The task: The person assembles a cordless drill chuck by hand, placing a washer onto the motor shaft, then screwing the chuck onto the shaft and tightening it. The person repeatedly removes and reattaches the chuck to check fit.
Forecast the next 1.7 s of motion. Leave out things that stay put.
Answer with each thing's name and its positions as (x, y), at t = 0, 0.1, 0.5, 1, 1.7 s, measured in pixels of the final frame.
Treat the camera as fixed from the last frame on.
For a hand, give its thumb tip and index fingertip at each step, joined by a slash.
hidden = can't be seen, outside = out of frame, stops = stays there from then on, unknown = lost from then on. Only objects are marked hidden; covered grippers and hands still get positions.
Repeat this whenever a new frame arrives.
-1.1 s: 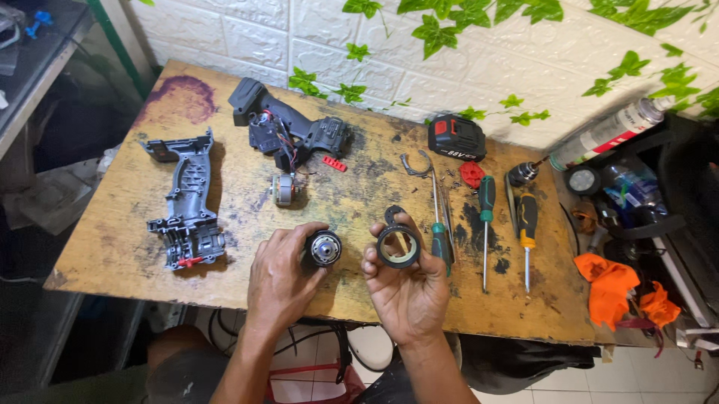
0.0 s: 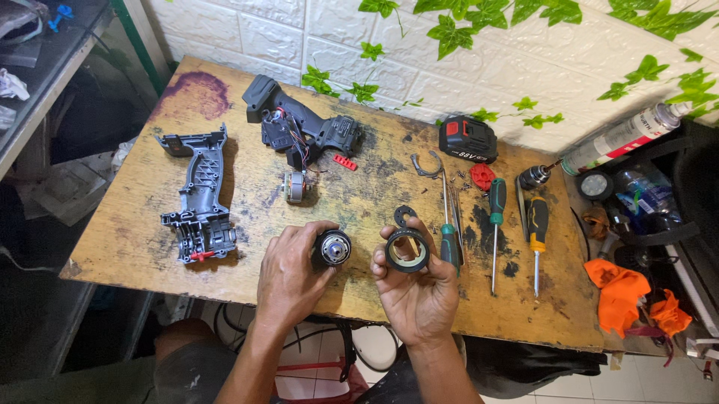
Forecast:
black ring-shaped gear housing cover: (407, 250) (407, 250) (404, 251) (394, 250) (353, 251)
right hand: (427, 259)/(410, 223) (425, 259)/(409, 224) (427, 257)/(405, 225) (417, 253)/(402, 232) (363, 233)/(362, 234)

